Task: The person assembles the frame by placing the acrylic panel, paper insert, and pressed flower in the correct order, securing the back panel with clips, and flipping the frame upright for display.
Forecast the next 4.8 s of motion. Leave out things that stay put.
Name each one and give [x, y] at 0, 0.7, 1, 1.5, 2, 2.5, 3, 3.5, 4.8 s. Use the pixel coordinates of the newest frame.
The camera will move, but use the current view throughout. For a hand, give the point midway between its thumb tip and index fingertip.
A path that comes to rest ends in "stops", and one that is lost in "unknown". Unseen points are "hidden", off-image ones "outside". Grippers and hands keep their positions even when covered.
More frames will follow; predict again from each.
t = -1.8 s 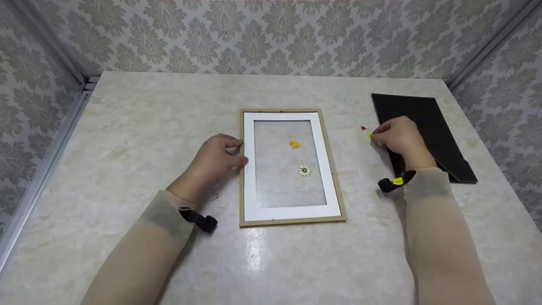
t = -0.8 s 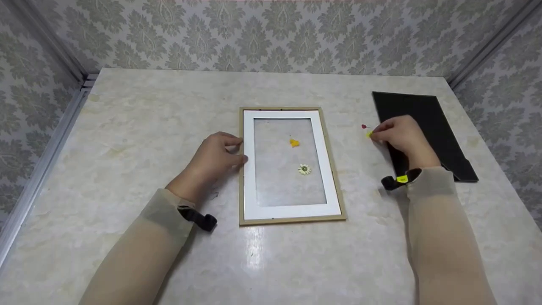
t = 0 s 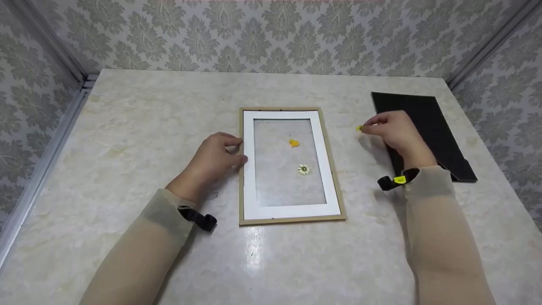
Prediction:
small yellow-white pressed daisy: [360, 128] [282, 142] [270, 146] [271, 155] stops
small red pressed flower: [363, 127] [363, 127] [363, 127] [363, 127] [363, 127] [363, 127] [363, 127] [363, 127] [341, 122]
right hand: [356, 127] [281, 141] [269, 144] [268, 153] [283, 150] [311, 128] [356, 113] [363, 127] [341, 124]

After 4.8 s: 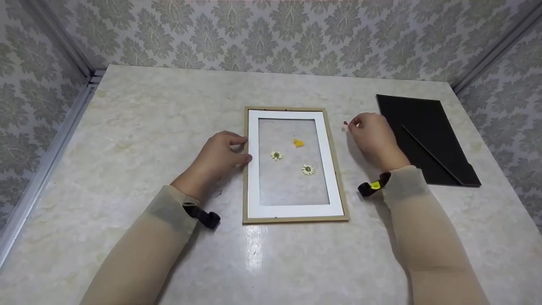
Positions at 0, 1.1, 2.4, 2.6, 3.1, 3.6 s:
small red pressed flower: [346, 123] [308, 124] [277, 134] stops
right hand: [345, 126] [306, 126] [328, 130] [367, 129] [432, 138] [441, 149]

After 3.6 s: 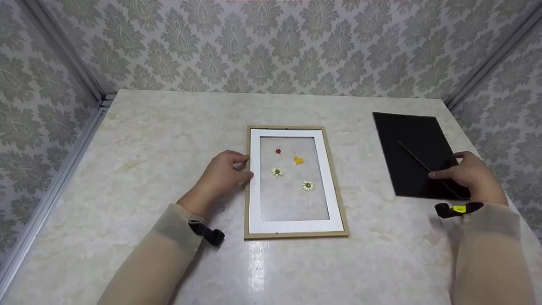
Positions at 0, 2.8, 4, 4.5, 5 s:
black back panel with stand: [420, 154] hidden [297, 173] [295, 175] [293, 175]

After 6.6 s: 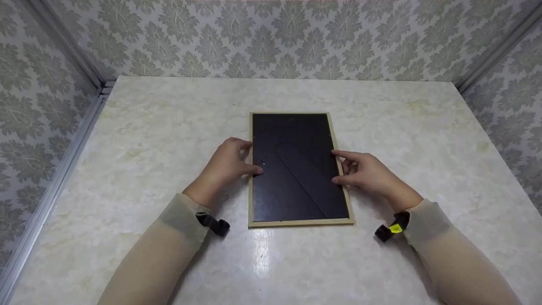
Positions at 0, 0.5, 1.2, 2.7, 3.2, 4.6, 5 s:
right hand: [327, 165] [332, 167] [335, 170] [336, 170] [296, 191] [284, 200] [283, 201]

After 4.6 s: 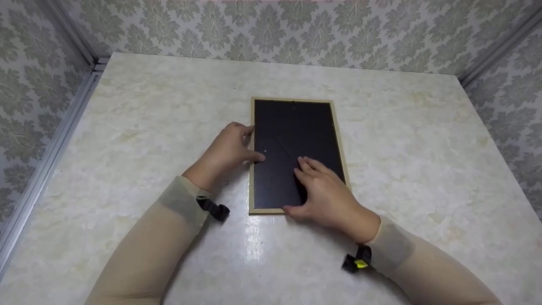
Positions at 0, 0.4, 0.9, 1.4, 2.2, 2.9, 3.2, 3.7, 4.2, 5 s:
left hand: [255, 141] [255, 141] [255, 141] [255, 140] [254, 138] [247, 128] [249, 126] [250, 118] stops
right hand: [285, 187] [284, 189] [283, 189] [282, 189] [296, 163] [336, 141] stops

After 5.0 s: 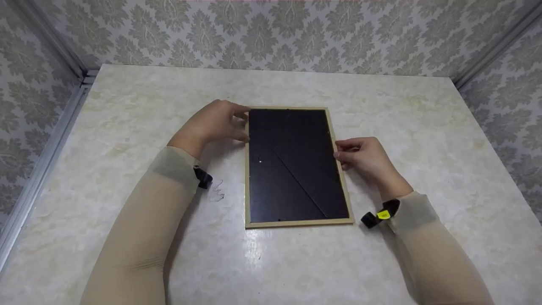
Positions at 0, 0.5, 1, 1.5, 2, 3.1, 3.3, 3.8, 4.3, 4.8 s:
black back panel with stand: [293, 162] [293, 162] [293, 162] [293, 162] [293, 162] [293, 162] [293, 162] [295, 169] [295, 172] [294, 176]
wooden picture frame with white mat: [293, 162] [293, 162] [293, 162] [293, 162] [293, 162] [293, 162] [293, 162] [295, 169] [295, 172] [294, 176]
left hand: [245, 125] [244, 126] [241, 133] [246, 127] [245, 133] [245, 134] [243, 134] [244, 142] [255, 126] [256, 122]

